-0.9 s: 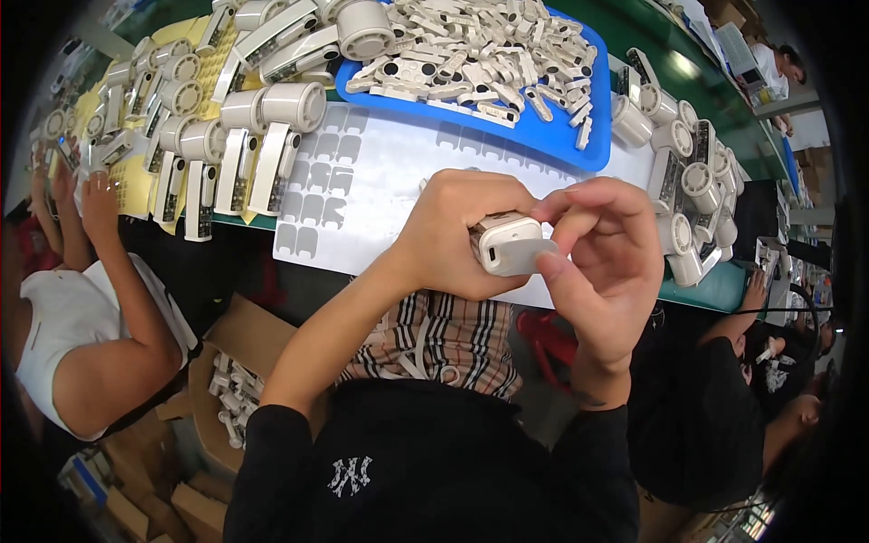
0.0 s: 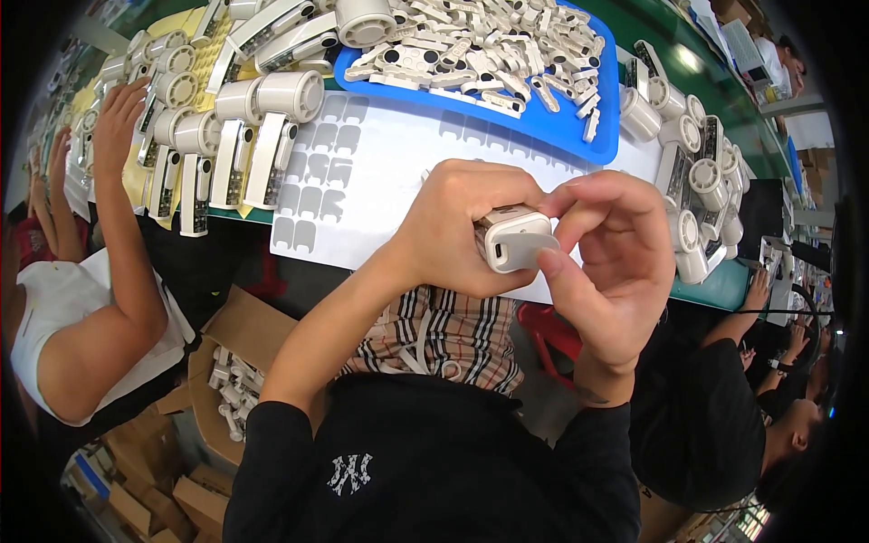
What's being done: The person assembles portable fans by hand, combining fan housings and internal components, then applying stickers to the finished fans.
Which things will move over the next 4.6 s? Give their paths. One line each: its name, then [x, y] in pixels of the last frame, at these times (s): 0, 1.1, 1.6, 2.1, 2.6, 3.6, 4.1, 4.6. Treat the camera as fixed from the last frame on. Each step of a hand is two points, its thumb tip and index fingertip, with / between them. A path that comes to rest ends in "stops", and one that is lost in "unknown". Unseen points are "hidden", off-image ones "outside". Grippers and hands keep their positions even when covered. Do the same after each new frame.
white handheld fan: [511, 235] hidden [512, 234] [516, 237] [272, 205] [198, 66] hidden hidden
white handheld fan: [639, 117] [639, 117] [639, 117] [639, 117] [639, 117] [639, 117] [699, 145] [504, 213]
right hand: [540, 261]/[572, 180] [538, 260]/[569, 183] [538, 251]/[568, 183] [536, 239]/[513, 204] [413, 314]/[375, 294] [667, 180]/[674, 147] [684, 155]/[694, 112] [551, 113]/[560, 105]

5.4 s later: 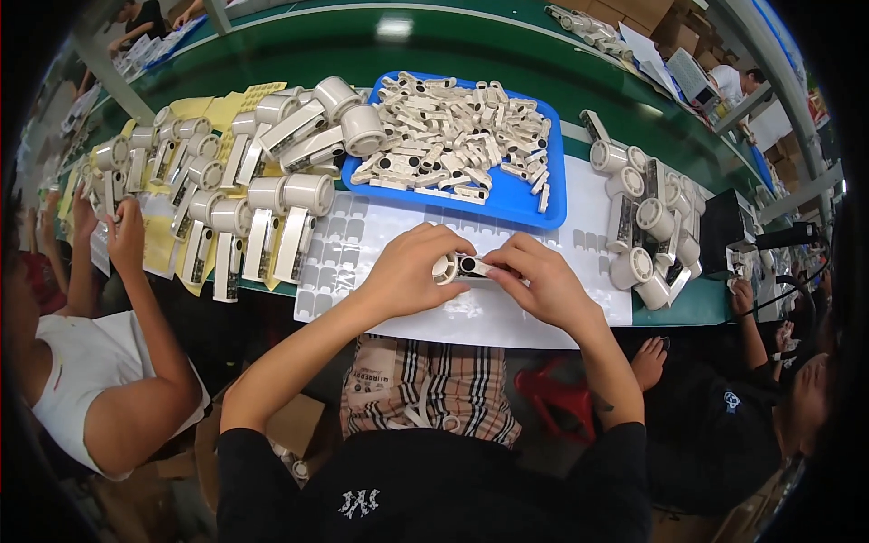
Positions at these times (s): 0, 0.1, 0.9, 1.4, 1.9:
white handheld fan: [464, 270] [461, 268] [464, 274] [466, 288] [475, 280]
small white plastic strip with black dot: [478, 267] [476, 265] [477, 272] [473, 297] [478, 289]
left hand: [461, 291]/[470, 253] [459, 283]/[466, 252] [455, 286]/[467, 264] [461, 300]/[466, 273] [463, 297]/[469, 260]
right hand: [497, 278]/[489, 260] [494, 279]/[486, 261] [489, 277]/[485, 256] [481, 308]/[477, 265] [486, 298]/[478, 258]

